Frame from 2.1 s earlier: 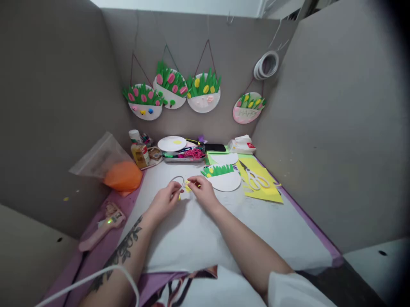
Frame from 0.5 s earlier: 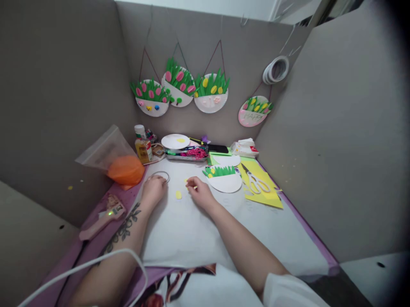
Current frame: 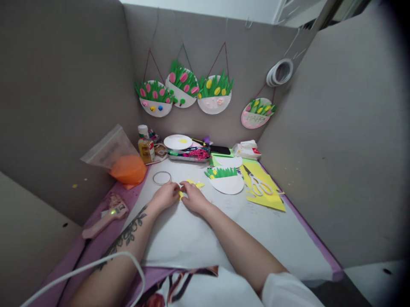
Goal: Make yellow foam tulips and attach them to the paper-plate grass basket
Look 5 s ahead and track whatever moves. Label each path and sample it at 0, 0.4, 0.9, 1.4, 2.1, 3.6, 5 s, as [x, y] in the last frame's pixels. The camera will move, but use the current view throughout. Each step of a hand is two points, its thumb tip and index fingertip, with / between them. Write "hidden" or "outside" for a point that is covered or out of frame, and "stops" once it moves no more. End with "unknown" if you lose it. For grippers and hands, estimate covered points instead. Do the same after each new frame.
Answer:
yellow foam petal: [181, 192] [182, 193] [188, 183] stops
left hand: [178, 194]/[180, 191] [176, 195]/[179, 192] [183, 186]/[183, 192] stops
right hand: [184, 198]/[179, 185] [187, 196]/[181, 184] [191, 188]/[187, 180] [188, 187]/[191, 179] [190, 186]/[190, 187] stops

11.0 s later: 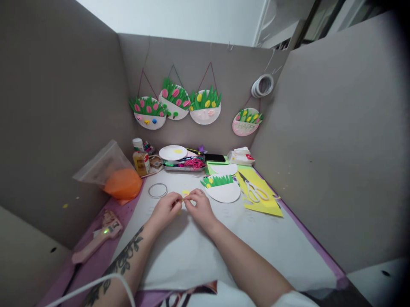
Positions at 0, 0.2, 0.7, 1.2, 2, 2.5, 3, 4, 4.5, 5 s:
yellow foam petal: [183, 200] [182, 200] [175, 193] [185, 196] [186, 194] [188, 193] [187, 195] [186, 198] stops
yellow foam petal: [178, 211] [178, 211] [178, 211] [178, 211] [178, 211] [178, 207] [183, 201] stops
left hand: [179, 203]/[183, 204] [179, 203]/[183, 205] [172, 196]/[173, 198] [180, 195]/[180, 198] [181, 200]/[182, 202] [178, 209]/[179, 207] [180, 201]/[183, 198] [181, 204]/[185, 199] [184, 203]/[185, 199] [185, 205]/[185, 198]
right hand: [187, 200]/[183, 201] [187, 201]/[183, 201] [192, 192]/[188, 189] [187, 193]/[187, 195] [190, 192]/[190, 197] [193, 192]/[192, 196] [190, 196]/[190, 198] stops

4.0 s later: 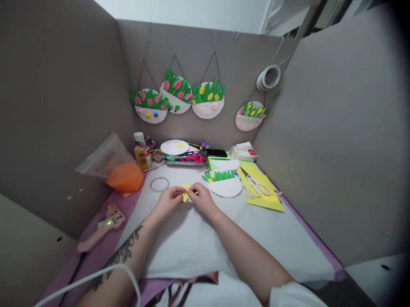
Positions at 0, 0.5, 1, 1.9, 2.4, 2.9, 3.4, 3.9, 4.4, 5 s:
white-handled scissors: [253, 185] [253, 185] [253, 185] [253, 185] [253, 185] [253, 185] [253, 185] [252, 184] [244, 170] [191, 204]
yellow foam petal: [187, 192] [187, 192] [187, 193] [188, 192] [188, 193] [188, 193] [186, 192] [183, 191] [181, 189] [178, 188]
yellow foam petal: [185, 197] [185, 197] [185, 197] [186, 196] [187, 196] [187, 195] [186, 193] [183, 191] [180, 190] [177, 189]
left hand: [183, 197]/[186, 193] [185, 196]/[186, 193] [186, 199]/[186, 192] [186, 200]/[182, 189] [187, 200]/[185, 192] [187, 196]/[185, 202] [187, 194]/[185, 199] [186, 190]/[185, 191] [182, 187]/[180, 191] [179, 187]/[178, 192]
right hand: [190, 192]/[190, 195] [190, 192]/[190, 195] [190, 192]/[190, 194] [192, 187]/[190, 190] [191, 189]/[192, 194] [194, 184]/[189, 191] [187, 191]/[188, 198] [255, 185]/[260, 185] [236, 180]/[236, 179] [195, 220]/[196, 215]

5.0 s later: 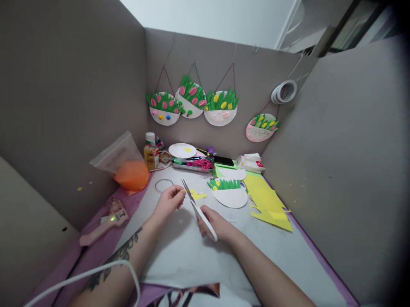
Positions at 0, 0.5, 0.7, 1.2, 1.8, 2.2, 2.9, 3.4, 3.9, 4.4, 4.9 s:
white-handled scissors: [198, 210] [198, 210] [198, 210] [202, 206] [264, 192] [263, 192] [273, 199] stops
yellow foam petal: [185, 191] [185, 192] [184, 192] [185, 193] [189, 195] [188, 194] [206, 198] stops
yellow foam petal: [184, 192] [184, 192] [184, 193] [184, 193] [188, 196] [187, 195] [203, 200] [202, 201] [200, 198] stops
left hand: [187, 191]/[184, 195] [186, 191]/[184, 196] [186, 191]/[184, 196] [186, 191]/[184, 196] [190, 196]/[188, 192] [189, 194]/[186, 192] [204, 200]/[199, 198] [201, 201]/[201, 199] [202, 201]/[198, 197] stops
right hand: [199, 226]/[201, 221] [202, 227]/[202, 222] [202, 228]/[202, 222] [204, 221]/[208, 216] [264, 197]/[270, 198] [257, 193]/[259, 193] [208, 198]/[202, 192] [205, 195]/[201, 196] [201, 199]/[202, 202] [204, 197]/[203, 200] [205, 196]/[202, 197]

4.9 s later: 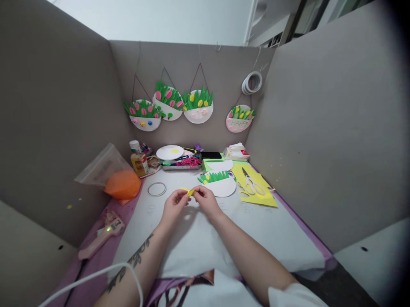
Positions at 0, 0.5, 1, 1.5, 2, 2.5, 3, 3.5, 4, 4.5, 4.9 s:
left hand: [189, 195]/[188, 193] [191, 197]/[187, 195] [189, 198]/[186, 196] [187, 196]/[187, 194] [188, 196]/[184, 193] [188, 196]/[187, 193] [189, 197]/[188, 194] [188, 198]/[186, 193] [188, 198]/[187, 195] [186, 200]/[187, 198] [154, 196]/[155, 195]
right hand: [193, 192]/[191, 193] [190, 194]/[192, 197] [194, 191]/[194, 198] [192, 195]/[192, 198] [191, 195]/[191, 198] [192, 194]/[194, 197] [194, 192]/[193, 196] [194, 195]/[194, 196] [193, 195]/[194, 197] stops

